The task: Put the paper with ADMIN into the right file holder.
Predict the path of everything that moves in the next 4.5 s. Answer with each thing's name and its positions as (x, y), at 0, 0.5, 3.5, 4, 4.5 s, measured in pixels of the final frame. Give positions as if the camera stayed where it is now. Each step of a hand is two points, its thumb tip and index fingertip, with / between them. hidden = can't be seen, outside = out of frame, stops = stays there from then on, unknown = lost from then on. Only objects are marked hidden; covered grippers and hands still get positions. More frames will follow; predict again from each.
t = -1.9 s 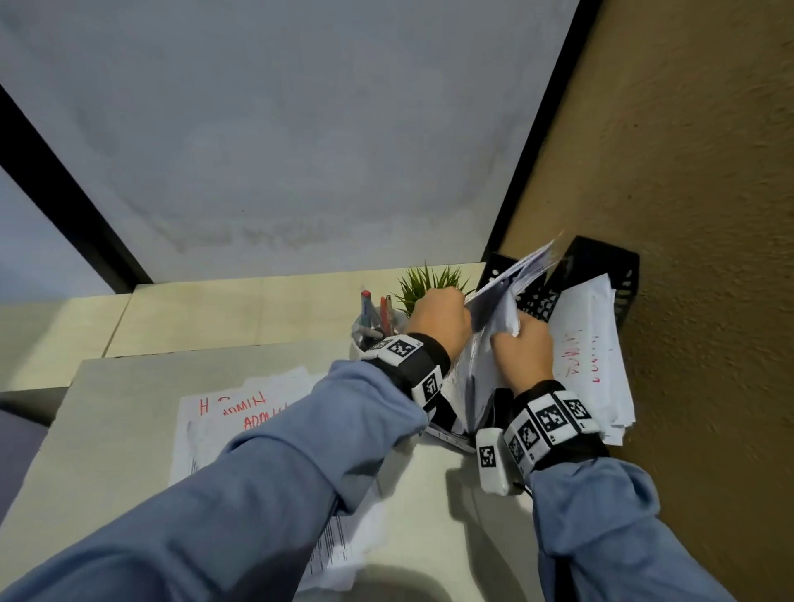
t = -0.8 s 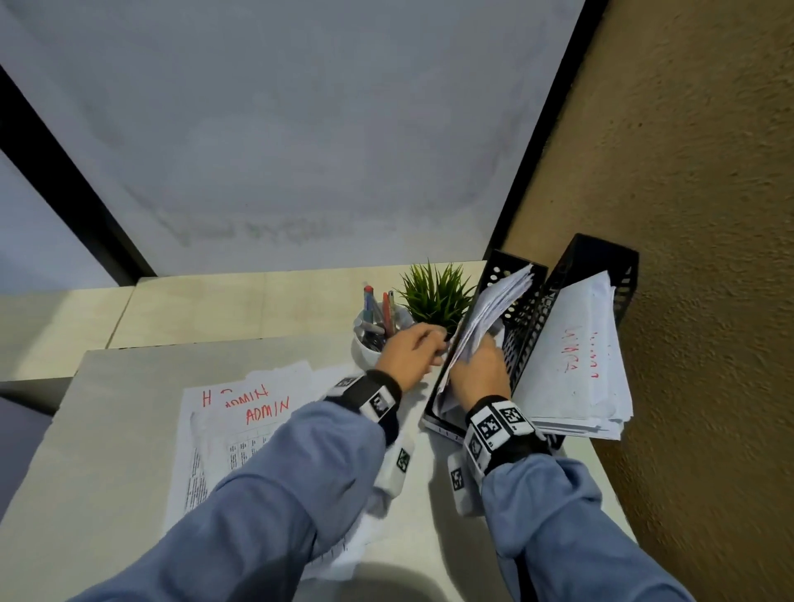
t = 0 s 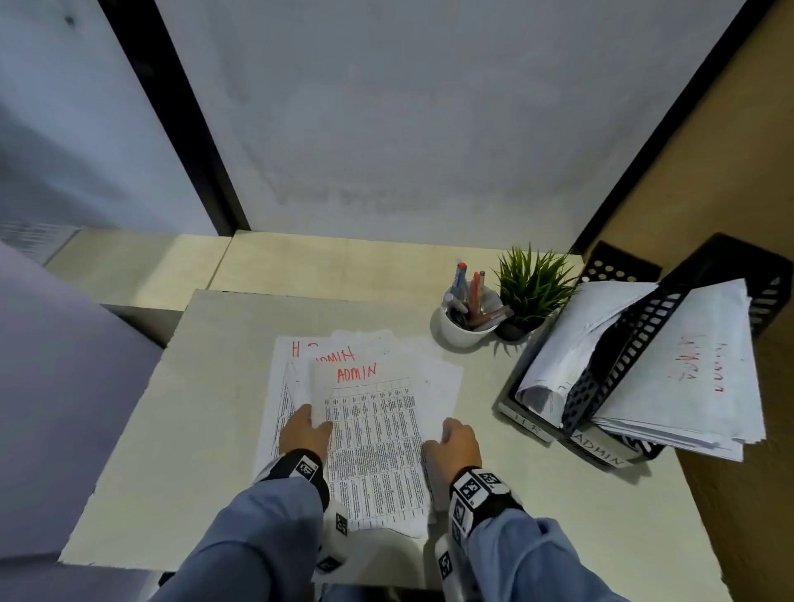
printed sheets marked ADMIN: (370, 441) (371, 449) (385, 470) (391, 461) (393, 439)
left hand: (330, 421)/(325, 419) (300, 431)/(312, 415) (299, 427)/(315, 413) (322, 427)/(301, 413) (325, 425)/(337, 414)
right hand: (432, 443)/(444, 440) (438, 438)/(429, 436) (465, 410)/(452, 407) unknown

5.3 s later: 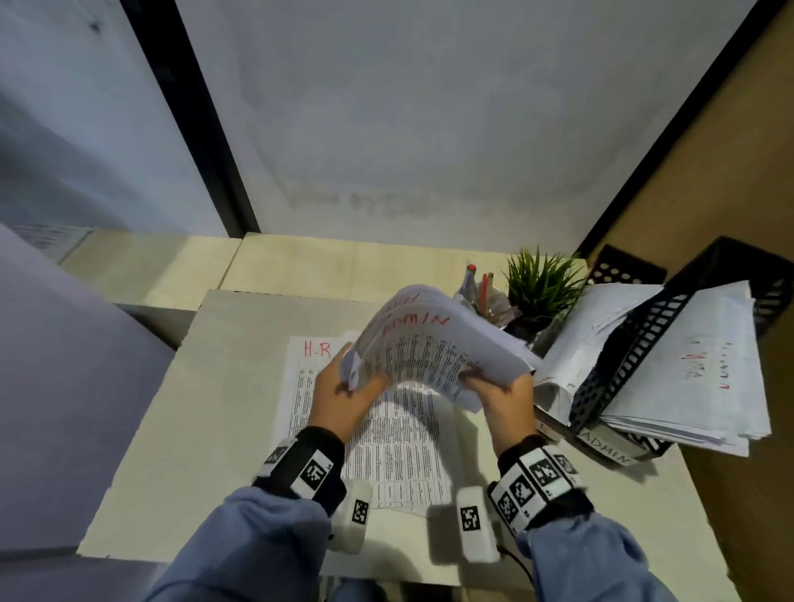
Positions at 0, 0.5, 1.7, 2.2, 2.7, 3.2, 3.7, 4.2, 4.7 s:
printed sheets marked ADMIN: (428, 348) (439, 370) (793, 331) (753, 333) (712, 327) (713, 334) (693, 343) (700, 330) (702, 330)
thick paper stack with red writing: (697, 370) (697, 370) hidden hidden (765, 309) (727, 318) (713, 343) (719, 334) (746, 307)
left hand: (389, 372)/(383, 352) (400, 383)/(401, 394) (730, 370)/(772, 315) (676, 374)/(702, 338) (678, 364)/(673, 351) (684, 360)/(671, 357) (677, 393)/(663, 365) (689, 377)/(686, 347) (682, 388)/(688, 366)
right hand: (459, 377)/(467, 353) (475, 400)/(474, 400) (757, 388)/(762, 386) (781, 370)/(766, 363) outside (780, 367)/(771, 350) (740, 394)/(745, 371) (728, 364)/(750, 355) (744, 340)/(746, 333)

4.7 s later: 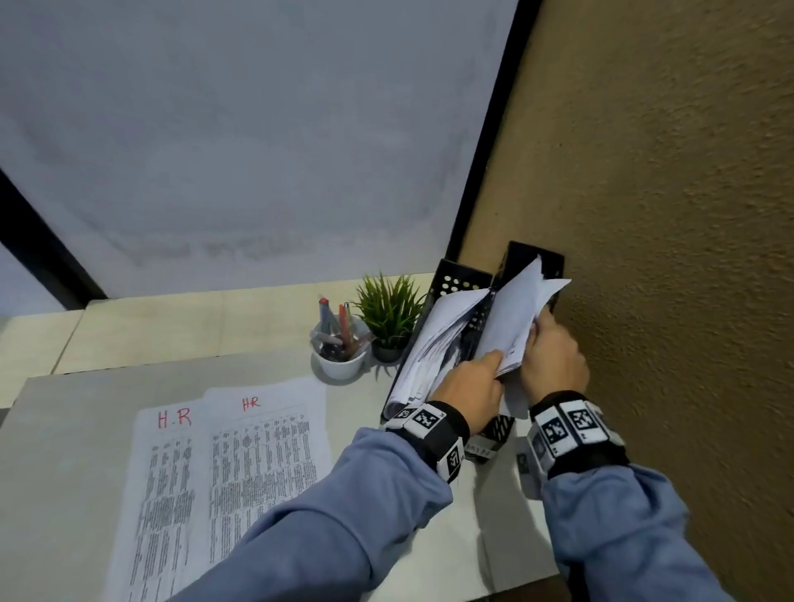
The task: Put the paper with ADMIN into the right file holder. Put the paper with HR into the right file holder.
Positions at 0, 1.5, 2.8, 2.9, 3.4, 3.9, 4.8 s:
printed sheets marked ADMIN: (511, 323) (526, 328) (510, 336) (511, 337) (513, 356) stops
printed sheets marked HR: (223, 478) (223, 478) (223, 478) (223, 478) (223, 478) (223, 478) (234, 509)
thick paper stack with red writing: (546, 295) (561, 271) hidden hidden hidden hidden hidden
left hand: (493, 380)/(500, 357) (516, 396)/(484, 336) (485, 394)/(486, 369) (487, 404)/(486, 370) (219, 468)/(214, 448) (204, 493)/(181, 487) (164, 506)/(162, 490)
right hand: (531, 327)/(537, 320) (556, 284)/(545, 317) (523, 373)/(520, 355) (527, 369)/(526, 348) (340, 447)/(331, 430) (296, 494)/(309, 489) (328, 501)/(315, 498)

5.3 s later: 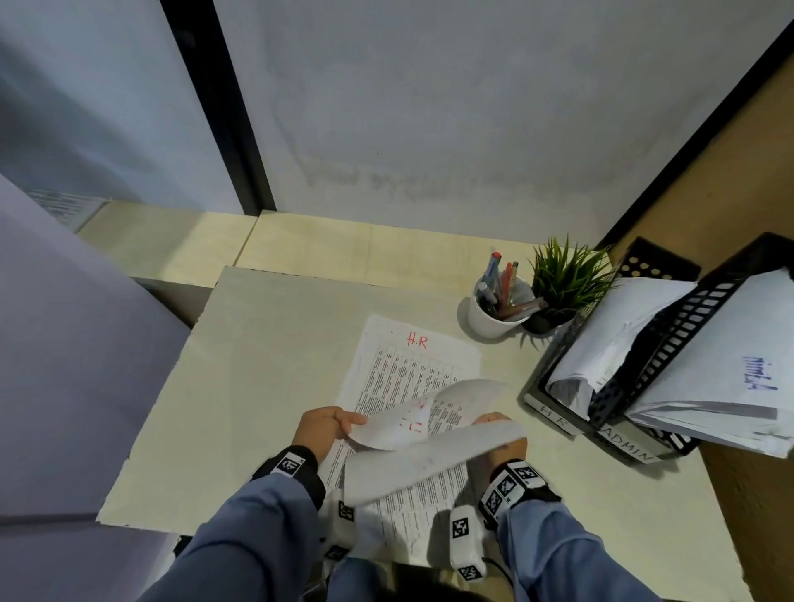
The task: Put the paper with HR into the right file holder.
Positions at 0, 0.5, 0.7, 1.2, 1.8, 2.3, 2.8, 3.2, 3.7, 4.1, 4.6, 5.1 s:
stack of white papers: (604, 338) (604, 338) (604, 338) (604, 338) (604, 338) (604, 338) (604, 338) (604, 338) (621, 316) (646, 310) (641, 311) (641, 297)
printed sheets marked HR: (416, 434) (419, 435) (426, 431) (423, 406) (422, 405) (454, 323) (449, 356) (498, 288) (609, 286) (659, 274) (672, 276) (655, 289)
left hand: (335, 439)/(349, 431) (360, 387)/(337, 380) (373, 392)/(373, 391) (360, 382)/(355, 384) (340, 349)/(373, 364) (409, 354)/(393, 326) (407, 370)/(399, 362) (431, 323)/(433, 329) (537, 255)/(550, 266) (600, 245)/(597, 257) (635, 291)/(616, 305) (630, 295)/(611, 318)
right hand: (484, 423)/(477, 420) (482, 441)/(467, 432) (469, 448)/(473, 443) (490, 422)/(492, 411) (481, 408)/(488, 397) (493, 346)/(506, 328) (476, 371)/(482, 363) (597, 314)/(611, 300) (594, 324)/(595, 336) (637, 322)/(657, 322) (645, 301)/(638, 299) (627, 309)/(634, 310)

